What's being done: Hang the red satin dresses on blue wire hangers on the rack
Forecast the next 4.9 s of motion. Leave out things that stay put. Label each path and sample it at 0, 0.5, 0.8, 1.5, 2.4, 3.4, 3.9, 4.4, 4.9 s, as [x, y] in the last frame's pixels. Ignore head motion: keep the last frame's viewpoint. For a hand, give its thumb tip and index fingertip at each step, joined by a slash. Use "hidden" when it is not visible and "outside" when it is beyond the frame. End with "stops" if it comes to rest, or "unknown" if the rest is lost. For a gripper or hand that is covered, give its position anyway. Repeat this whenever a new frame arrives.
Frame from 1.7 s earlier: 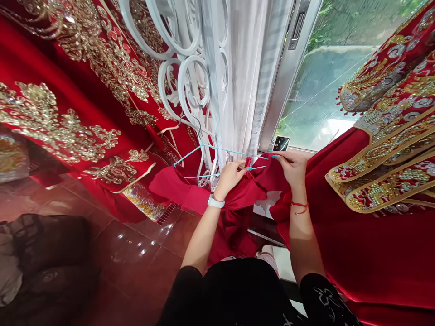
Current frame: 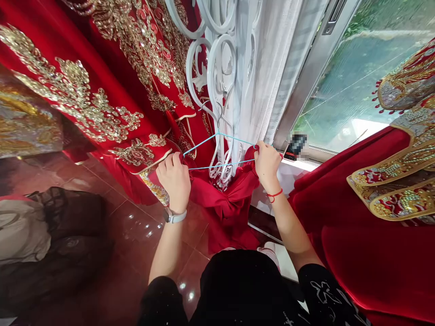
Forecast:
red satin dress: [227, 205] [224, 197] [225, 203] [226, 217] [233, 214] [229, 218] [230, 213] [228, 210] [232, 211]
left hand: [182, 167]/[181, 154] [153, 170]/[155, 161] [154, 184]/[158, 175] [177, 196]/[179, 195] [192, 212]/[180, 197] [179, 212]/[171, 205] [170, 192]/[140, 189] unknown
right hand: [259, 151]/[253, 149] [277, 147]/[267, 145] [280, 164]/[274, 161] [273, 182]/[274, 189] [266, 151]/[266, 146] [251, 156]/[249, 156] [260, 153]/[260, 152] [265, 144]/[267, 150] [212, 164]/[207, 160]

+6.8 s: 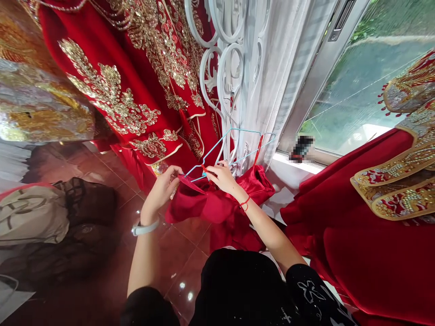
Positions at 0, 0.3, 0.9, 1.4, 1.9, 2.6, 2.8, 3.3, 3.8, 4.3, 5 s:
red satin dress: [231, 210] [230, 211] [232, 207] [232, 207] [238, 202] [243, 199] [246, 200] [241, 200] [231, 196] [237, 203] [232, 204]
left hand: [181, 178]/[181, 177] [194, 166]/[192, 169] [202, 170]/[200, 167] [203, 166]/[202, 165] [203, 161]/[201, 162] [203, 161]/[200, 163] [204, 161]/[202, 164] [202, 161]/[200, 163] [205, 161]/[204, 160] [198, 188]/[190, 179] [210, 164]/[210, 159]
right hand: [204, 172]/[203, 176] [204, 173]/[203, 176] [206, 180]/[200, 174] [228, 170]/[225, 165] unknown

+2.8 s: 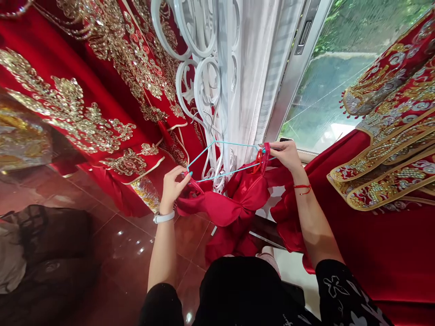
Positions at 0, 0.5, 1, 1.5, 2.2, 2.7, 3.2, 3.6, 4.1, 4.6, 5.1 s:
red satin dress: [237, 208] [232, 209] [221, 206] [228, 212] [223, 214] [225, 208] [230, 203] [233, 200] [234, 200] [233, 202] [230, 207]
blue wire hanger: [220, 156] [213, 154] [210, 146] [217, 150] [219, 154] [217, 153] stops
left hand: [190, 173]/[188, 176] [188, 173]/[186, 175] [191, 173]/[190, 172] [186, 203]/[176, 194] [196, 176]/[196, 170] [189, 168]/[189, 169] [239, 168]/[240, 159] [247, 164]/[247, 158] [249, 164]/[249, 156] [245, 161]/[247, 155] [247, 166]/[247, 162]
right hand: [263, 148]/[262, 148] [258, 156]/[256, 154] [195, 182]/[191, 172] [189, 181]/[191, 184] [198, 183]/[193, 185] [262, 164]/[260, 158] [269, 162]/[268, 162] [278, 154]/[276, 156] [271, 145]/[269, 147] [257, 146]/[254, 146] [271, 159]/[266, 158]

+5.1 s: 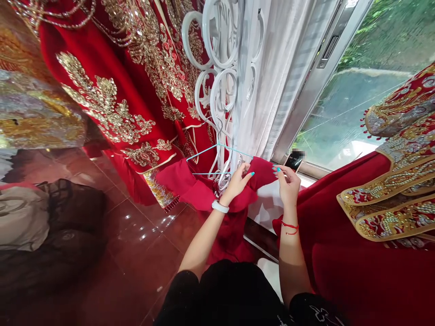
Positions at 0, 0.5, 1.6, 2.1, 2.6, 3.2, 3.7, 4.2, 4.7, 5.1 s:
red satin dress: [230, 212] [221, 212] [222, 210] [219, 208] [222, 224] [224, 219] [220, 218] [220, 220] [220, 223] [223, 220]
blue wire hanger: [220, 158] [215, 158] [216, 161] [213, 159] [213, 159] [213, 159] [208, 155] stops
left hand: [252, 173]/[253, 170] [187, 169]/[179, 157] [172, 166]/[173, 159] [155, 180]/[159, 171] [170, 195]/[174, 190] [166, 201]/[171, 201] [171, 216]/[174, 208] [168, 223]/[175, 223] [174, 226]/[175, 229] [178, 210]/[179, 217]
right hand: [278, 170]/[272, 168] [251, 164]/[252, 153] [262, 160]/[257, 155] [274, 164]/[270, 162] unknown

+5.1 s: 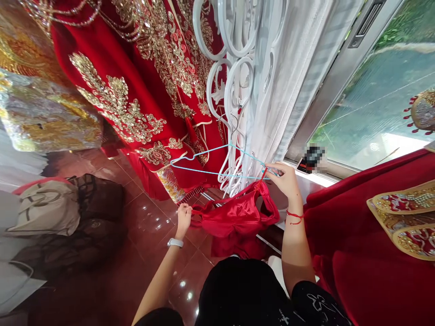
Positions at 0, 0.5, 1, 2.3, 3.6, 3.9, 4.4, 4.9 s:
red satin dress: [235, 219] [240, 221] [239, 225] [242, 213] [234, 216] [232, 218] [238, 218] [240, 215]
blue wire hanger: [227, 159] [230, 158] [230, 158] [237, 158] stops
left hand: [191, 207]/[192, 214] [195, 207]/[194, 215] [206, 211]/[201, 217] [205, 178]/[208, 164] [176, 196]/[172, 195] [182, 183]/[173, 178] [205, 186]/[202, 171] [206, 172]/[206, 172]
right hand: [267, 172]/[261, 168] [266, 178]/[261, 170] [262, 175]/[259, 170] [266, 156]/[266, 153] [207, 181]/[204, 183] [207, 181]/[205, 183] [210, 183]/[206, 184] [271, 190]/[270, 181]

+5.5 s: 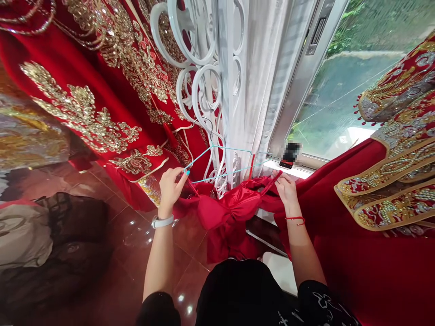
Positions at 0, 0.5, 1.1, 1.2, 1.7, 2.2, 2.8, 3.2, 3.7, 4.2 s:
red satin dress: [230, 212] [235, 211] [224, 213] [224, 213] [216, 213] [222, 212] [233, 205] stops
left hand: [187, 172]/[187, 174] [188, 171]/[191, 172] [181, 181]/[168, 170] [178, 191]/[164, 178] [169, 189]/[167, 184] [190, 178]/[187, 167] [250, 167]/[249, 167] [250, 170]/[244, 175] [251, 171]/[250, 174] [245, 170]/[250, 168]
right hand: [276, 175]/[276, 174] [260, 157]/[258, 155] [224, 173]/[217, 165] [201, 180]/[194, 171] [184, 183]/[183, 182] [213, 177]/[207, 171] [266, 176]/[263, 169] [274, 163]/[270, 160] [276, 166]/[275, 169] [253, 155]/[251, 159]

